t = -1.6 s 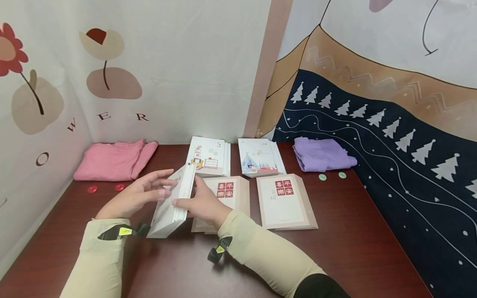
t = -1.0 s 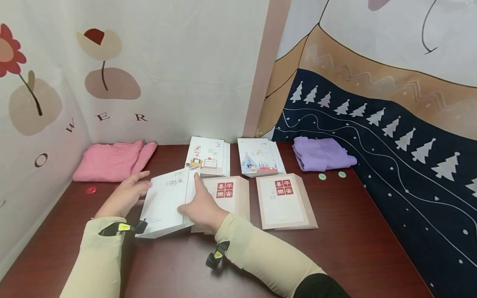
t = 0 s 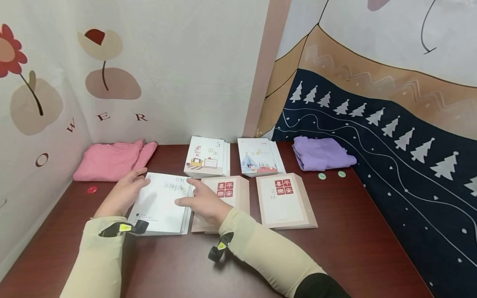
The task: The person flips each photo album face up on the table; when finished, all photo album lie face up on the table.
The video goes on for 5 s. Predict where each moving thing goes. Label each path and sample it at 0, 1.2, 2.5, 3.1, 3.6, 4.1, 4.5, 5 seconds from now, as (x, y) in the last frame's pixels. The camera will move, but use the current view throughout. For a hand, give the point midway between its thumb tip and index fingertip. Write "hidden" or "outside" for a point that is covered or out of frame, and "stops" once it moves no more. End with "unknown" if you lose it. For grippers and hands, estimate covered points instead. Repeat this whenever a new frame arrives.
left hand: (140, 172) (196, 177) (196, 189) (193, 188) (193, 186) (199, 187) (199, 181) (198, 178)
right hand: (173, 190) (229, 185) (231, 194) (231, 196) (230, 195) (229, 191) (227, 191) (226, 189)

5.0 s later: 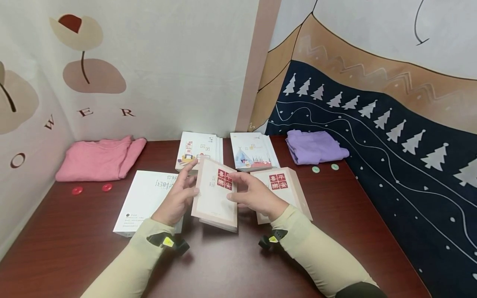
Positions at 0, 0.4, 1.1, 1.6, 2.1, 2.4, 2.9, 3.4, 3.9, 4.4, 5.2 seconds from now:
beige photo album with red characters: (216, 195) (217, 193) (222, 192) (226, 199) (226, 199) (223, 200) (217, 201) stops
left hand: (191, 176) (194, 174) (204, 179) (206, 184) (197, 183) (194, 181) (188, 175) (192, 174) (214, 181) (229, 182) (250, 190)
right hand: (220, 186) (220, 186) (221, 176) (226, 177) (233, 178) (231, 179) (227, 179) (230, 177) (250, 171) (274, 163) (282, 170)

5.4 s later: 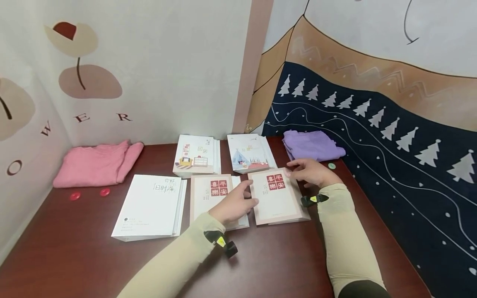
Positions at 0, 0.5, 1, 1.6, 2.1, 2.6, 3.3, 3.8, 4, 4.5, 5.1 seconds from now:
beige photo album with red characters: (277, 196) (276, 195) (278, 196) (279, 196) (278, 199) (275, 195) (276, 190) (274, 189) (273, 188) (272, 186) (275, 188)
left hand: (249, 190) (250, 191) (252, 193) (251, 192) (251, 192) (249, 188) (251, 179) (252, 180) (254, 181) (256, 184) (261, 200)
right hand: (281, 171) (282, 174) (280, 174) (281, 175) (284, 176) (279, 175) (270, 176) (265, 171) (263, 167) (264, 162) (273, 173)

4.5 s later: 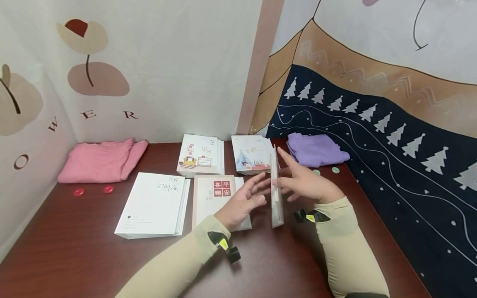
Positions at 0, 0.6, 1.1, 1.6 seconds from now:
left hand: (260, 185) (265, 202) (260, 196) (256, 192)
right hand: (268, 164) (277, 175) (287, 172) (287, 176)

